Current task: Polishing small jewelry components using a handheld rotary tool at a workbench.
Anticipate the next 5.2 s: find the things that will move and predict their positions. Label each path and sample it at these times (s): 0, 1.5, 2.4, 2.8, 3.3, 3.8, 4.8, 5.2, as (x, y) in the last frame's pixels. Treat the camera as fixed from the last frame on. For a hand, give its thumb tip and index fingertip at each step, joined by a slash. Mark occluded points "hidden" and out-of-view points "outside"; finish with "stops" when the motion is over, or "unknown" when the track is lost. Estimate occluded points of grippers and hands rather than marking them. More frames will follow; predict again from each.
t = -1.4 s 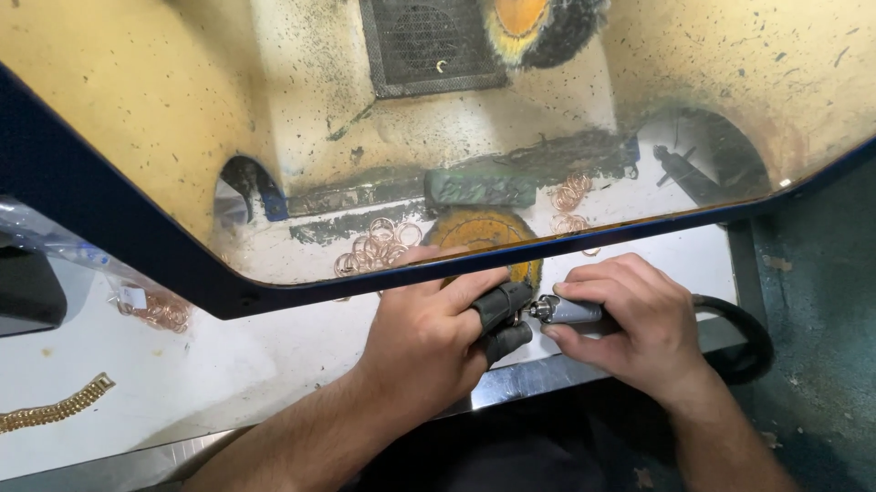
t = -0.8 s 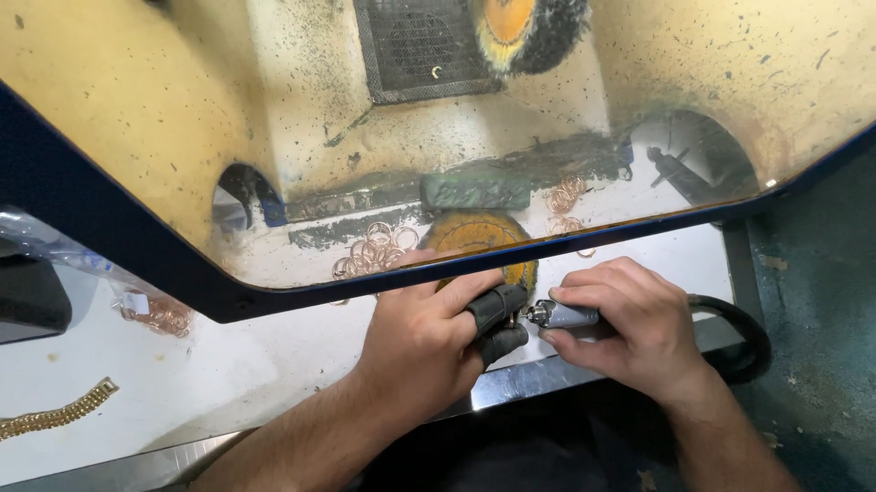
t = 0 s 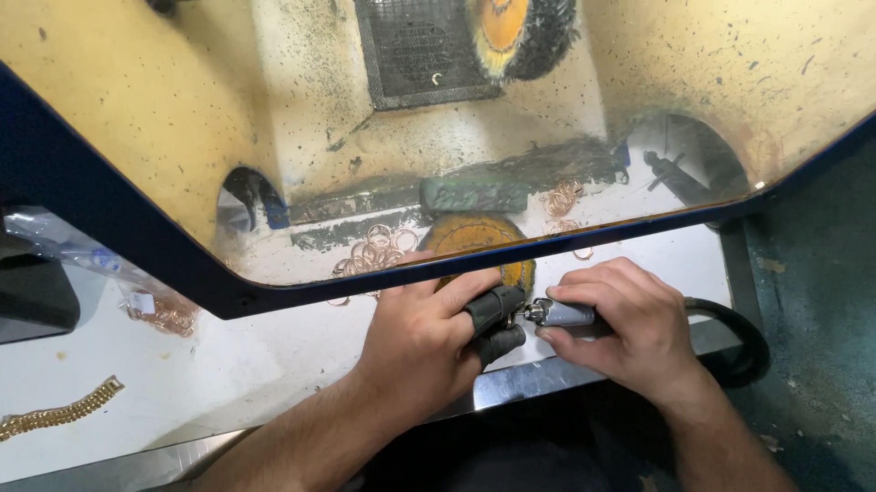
grey handheld rotary tool: (567, 314) (567, 316) (566, 312) (566, 315) (567, 316) (565, 315) (577, 317) (630, 293)
left hand: (525, 328)/(504, 300) (519, 326)/(507, 296) (520, 327)/(507, 295) (516, 326)/(510, 296) (503, 323)/(505, 299) (497, 318)/(506, 300) (517, 329)/(502, 301) (522, 324)/(491, 302)
right hand: (537, 328)/(554, 294) (539, 334)/(555, 296) (537, 327)/(554, 292) (537, 329)/(556, 296) (537, 331)/(556, 297) (536, 330)/(553, 295) (546, 329)/(564, 294) (599, 296)/(633, 273)

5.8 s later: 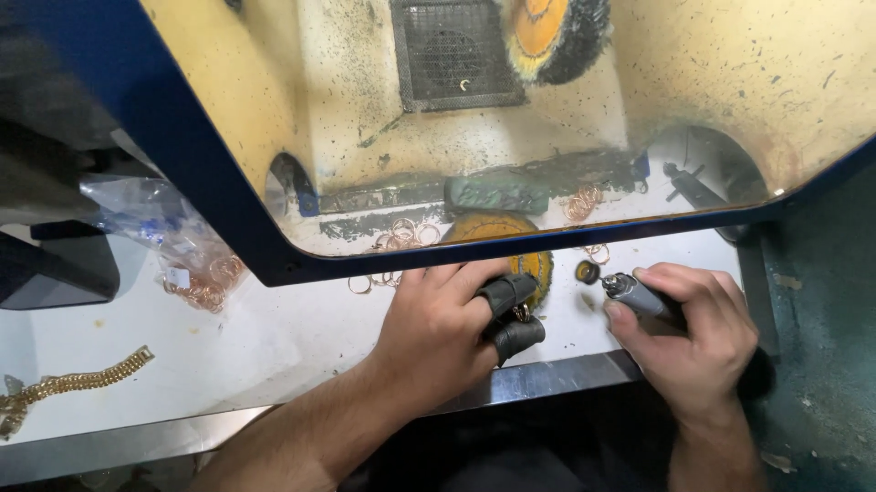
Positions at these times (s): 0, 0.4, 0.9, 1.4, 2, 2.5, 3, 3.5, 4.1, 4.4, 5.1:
grey handheld rotary tool: (641, 297) (630, 302) (633, 302) (644, 297) (632, 246) (670, 244) (693, 243) (637, 270) (627, 262) (611, 268) (582, 264)
small rose-gold ring: (521, 313) (522, 317) (465, 299) hidden hidden hidden hidden hidden hidden hidden hidden
left hand: (540, 333)/(499, 304) (537, 332)/(525, 296) (493, 322)/(474, 268) (410, 297)/(366, 257) (552, 350)/(514, 370) (528, 349)/(494, 367) (494, 343)/(488, 362) (461, 341)/(472, 330) (457, 330)/(490, 313) (445, 338)/(491, 307) (466, 318)/(474, 291)
right hand: (609, 299)/(642, 279) (601, 304)/(631, 284) (604, 303)/(636, 281) (614, 296)/(646, 277) (595, 257)/(614, 203) (632, 242)/(647, 189) (656, 243)/(677, 198) (593, 284)/(602, 248) (584, 268)/(588, 250) (558, 283)/(587, 274) (525, 295)/(561, 215)

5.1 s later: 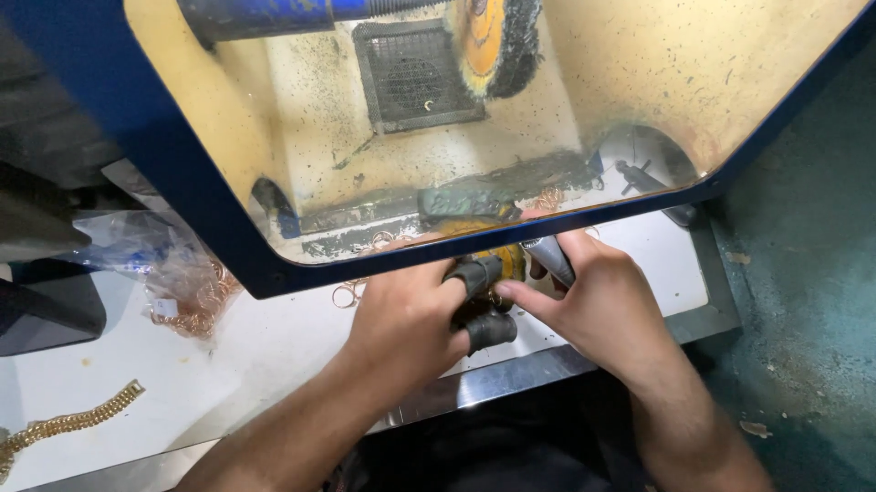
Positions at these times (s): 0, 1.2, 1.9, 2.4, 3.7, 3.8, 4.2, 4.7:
grey handheld rotary tool: (552, 258) (523, 277) (532, 285) (562, 279) (650, 240) (644, 239) (638, 238) (552, 261)
left hand: (450, 321)/(455, 293) (439, 319)/(492, 275) (492, 360)/(506, 291) (450, 342)/(515, 293) (499, 324)/(470, 306) (504, 323)/(483, 297) (507, 330)/(467, 305) (503, 329)/(477, 296)
right hand: (503, 293)/(528, 215) (515, 289)/(524, 250) (525, 283)/(530, 248) (526, 304)/(546, 241) (612, 244)/(654, 209) (604, 246)/(644, 210) (596, 248)/(642, 212) (522, 276)/(549, 248)

